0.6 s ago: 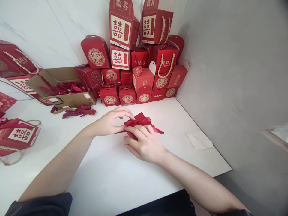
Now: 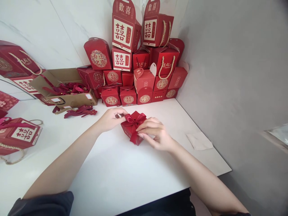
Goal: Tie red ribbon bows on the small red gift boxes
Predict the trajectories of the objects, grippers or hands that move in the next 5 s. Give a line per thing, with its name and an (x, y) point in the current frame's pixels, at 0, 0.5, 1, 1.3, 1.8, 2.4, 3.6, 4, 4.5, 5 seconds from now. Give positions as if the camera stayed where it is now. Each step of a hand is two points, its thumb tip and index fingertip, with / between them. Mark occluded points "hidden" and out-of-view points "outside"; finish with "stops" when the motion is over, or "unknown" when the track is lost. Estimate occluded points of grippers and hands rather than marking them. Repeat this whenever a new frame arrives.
red satin ribbon bow: (135, 122) (135, 123) (136, 122) (134, 121) (132, 120) (134, 123) (135, 130) (135, 131) (133, 132) (132, 132)
left hand: (129, 117)/(129, 119) (129, 114)/(126, 117) (130, 119)/(126, 126) (130, 117)/(123, 125) (131, 123)/(119, 125) (132, 125)/(121, 127) (138, 133)/(123, 129) (138, 134)/(122, 129) (139, 134)/(121, 130) (137, 134)/(119, 127)
right hand: (140, 135)/(138, 137) (146, 127)/(150, 137) (135, 164)/(124, 134) (139, 162)/(124, 141) (148, 135)/(149, 138) (152, 112)/(149, 120) (148, 121)/(145, 118) (143, 127)/(147, 132) (145, 124)/(149, 131) (146, 123)/(149, 129)

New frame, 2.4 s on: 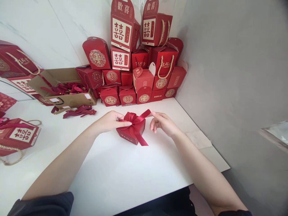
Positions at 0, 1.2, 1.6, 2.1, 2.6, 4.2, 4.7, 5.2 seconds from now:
small red gift box with gold emblem: (131, 130) (137, 133) (137, 132) (138, 132) (137, 132) (64, 138) (30, 139) (2, 140)
red satin ribbon bow: (134, 122) (135, 130) (135, 130) (133, 131) (132, 131) (64, 124) (25, 128) outside
left hand: (131, 124)/(121, 126) (138, 132)/(123, 129) (138, 133)/(122, 129) (139, 133)/(121, 129) (136, 133)/(119, 126) (86, 134)/(85, 123) unknown
right hand: (152, 111)/(149, 119) (148, 120)/(145, 117) (143, 126)/(147, 131) (145, 124)/(149, 130) (146, 122)/(149, 128) (147, 119)/(145, 129) (146, 119)/(145, 130) (145, 119)/(145, 125)

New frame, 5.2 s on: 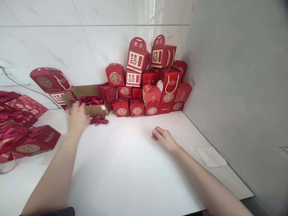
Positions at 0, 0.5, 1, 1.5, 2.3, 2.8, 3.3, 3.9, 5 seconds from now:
small red gift box with rope handle: (171, 80) (171, 80) (170, 77) (147, 119) (144, 129) (144, 129) (143, 129) (143, 129) (145, 127)
right hand: (154, 130)/(154, 136) (166, 101)/(175, 94) (166, 74)/(188, 63) (148, 128)/(167, 107) (154, 129)/(154, 123) (155, 133)/(149, 139) (149, 136)/(146, 125) (153, 133)/(152, 124) (155, 131)/(153, 124)

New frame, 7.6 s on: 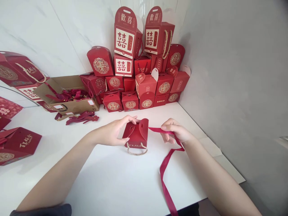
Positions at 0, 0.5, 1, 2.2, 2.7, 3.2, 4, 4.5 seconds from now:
small red gift box with rope handle: (136, 133) (137, 139) (137, 139) (132, 139) stops
long red satin ribbon: (171, 153) (170, 154) (170, 154) (158, 148) (148, 147) (148, 147) (145, 139) (143, 136)
left hand: (128, 138)/(138, 124) (135, 139)/(145, 126) (137, 133)/(141, 132) (129, 131)/(130, 115) (120, 129)/(126, 120) (121, 130)/(126, 126) (116, 118)/(115, 123) (115, 123)/(116, 119)
right hand: (160, 128)/(167, 140) (153, 136)/(158, 148) (153, 131)/(152, 140) (134, 121)/(130, 125) (126, 124)/(128, 130) (126, 123)/(129, 130) (129, 121)/(126, 125) (147, 131)/(156, 138)

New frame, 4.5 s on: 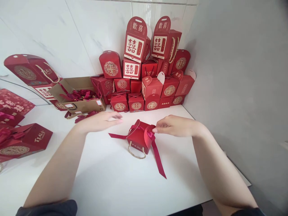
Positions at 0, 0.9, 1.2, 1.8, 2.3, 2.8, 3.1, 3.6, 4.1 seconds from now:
small red gift box with rope handle: (140, 137) (141, 138) (142, 137) (143, 137) (143, 137) (143, 137) (144, 138) (149, 135) (144, 120)
long red satin ribbon: (151, 134) (146, 134) (145, 132) (144, 131) (143, 131) (143, 130) (145, 130) (155, 120) (147, 95)
left hand: (124, 121)/(124, 118) (140, 133)/(132, 135) (140, 133)/(131, 135) (139, 137)/(132, 136) (135, 134)/(127, 137) (126, 131)/(119, 137) (123, 135)/(123, 141) (137, 102)/(139, 97) (152, 88)/(146, 93)
right hand: (155, 130)/(163, 137) (153, 135)/(150, 134) (154, 128)/(152, 130) (149, 131)/(153, 133) (153, 129)/(164, 136) (161, 129)/(159, 131) (170, 113)/(167, 117) (185, 85)/(181, 87) (156, 78)/(153, 86)

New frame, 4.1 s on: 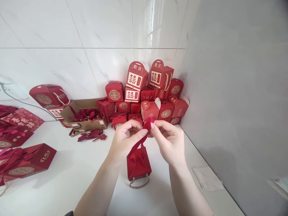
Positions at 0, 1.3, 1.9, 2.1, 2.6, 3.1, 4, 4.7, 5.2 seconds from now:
small red gift box with rope handle: (139, 164) (140, 162) (147, 163) stops
long red satin ribbon: (143, 137) (150, 136) (151, 135) (152, 134) (151, 134) (153, 132) (149, 148) stops
left hand: (147, 130)/(143, 133) (141, 171)/(148, 158) (146, 167)/(149, 158) (147, 164)/(150, 161) (148, 164)/(151, 162) (148, 163)/(152, 160) stops
right hand: (150, 126)/(148, 129) (159, 123)/(159, 129) (157, 125)/(158, 130) (158, 124)/(159, 129) (154, 124)/(154, 129) (159, 120)/(159, 125) unknown

